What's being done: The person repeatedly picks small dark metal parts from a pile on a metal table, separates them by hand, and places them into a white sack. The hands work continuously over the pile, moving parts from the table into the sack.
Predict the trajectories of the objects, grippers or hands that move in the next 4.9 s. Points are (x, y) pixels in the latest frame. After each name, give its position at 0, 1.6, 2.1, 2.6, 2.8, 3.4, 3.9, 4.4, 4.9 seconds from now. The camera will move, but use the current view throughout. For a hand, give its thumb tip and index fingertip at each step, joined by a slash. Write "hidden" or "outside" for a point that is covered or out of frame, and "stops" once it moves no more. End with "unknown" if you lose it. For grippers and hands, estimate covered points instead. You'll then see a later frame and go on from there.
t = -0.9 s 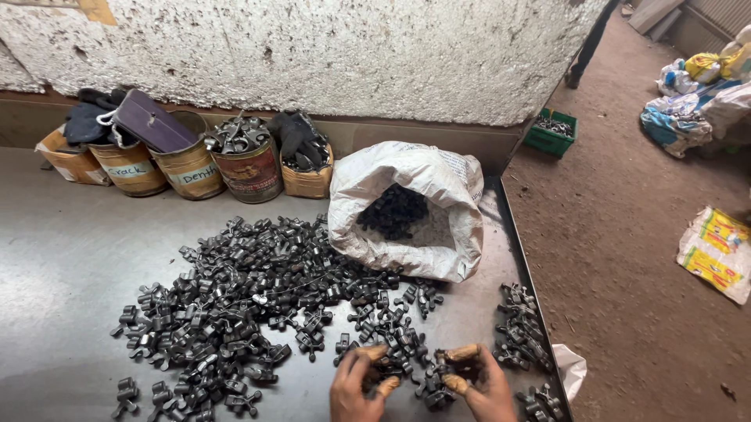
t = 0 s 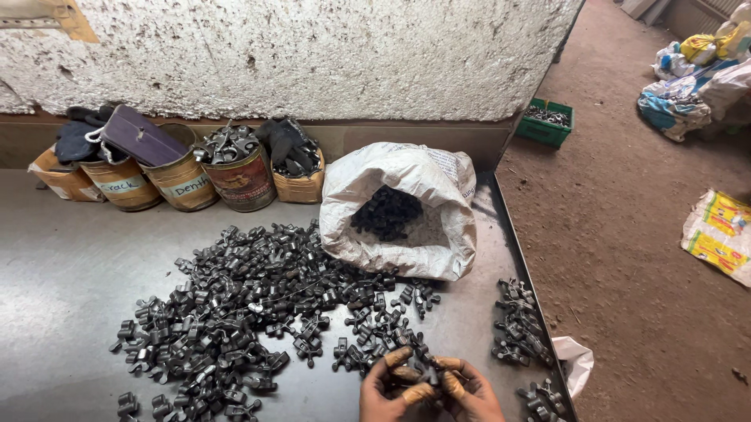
small dark metal parts cluster: (432, 375) hidden hidden (421, 367) (414, 379) (423, 383) (437, 396) (431, 399) hidden
right hand: (447, 375)/(437, 358) (415, 341)/(416, 326) (427, 335)/(433, 329) (443, 347)/(429, 341) (426, 386)/(429, 354) (440, 391)/(439, 364) (451, 372)/(436, 374) (443, 389)/(441, 389) (423, 384)/(431, 352)

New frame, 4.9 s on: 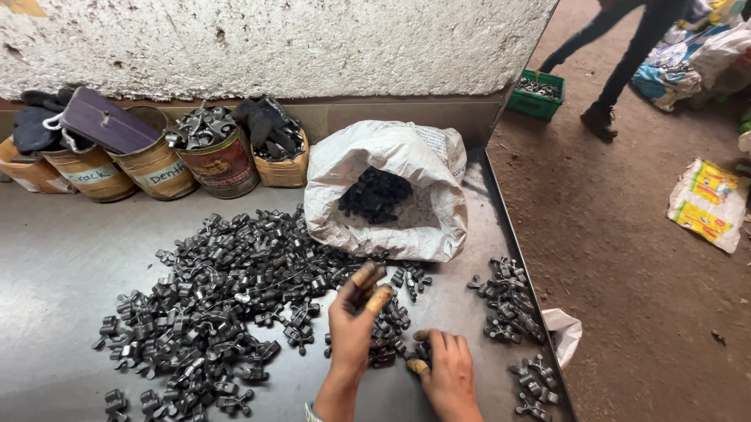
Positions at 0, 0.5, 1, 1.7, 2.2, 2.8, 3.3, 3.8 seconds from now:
small dark metal parts cluster: (422, 352) (427, 374) (421, 376) (422, 376) (433, 375) hidden hidden hidden
small dark metal parts cluster: hidden hidden hidden hidden hidden (440, 378) (432, 362) (413, 359)
left hand: (383, 293)/(374, 270) (409, 381)/(405, 364) (405, 372)/(409, 372) (403, 367)/(413, 371) (414, 380)/(421, 372) (400, 288)/(396, 268) (409, 370)/(396, 335) (403, 364)/(397, 357)
right hand: (418, 365)/(424, 333) (425, 384)/(435, 347) (424, 393)/(425, 356) (442, 374)/(439, 352) (450, 347)/(435, 353) (440, 381)/(442, 354) (428, 377)/(433, 341) (424, 374)/(421, 340)

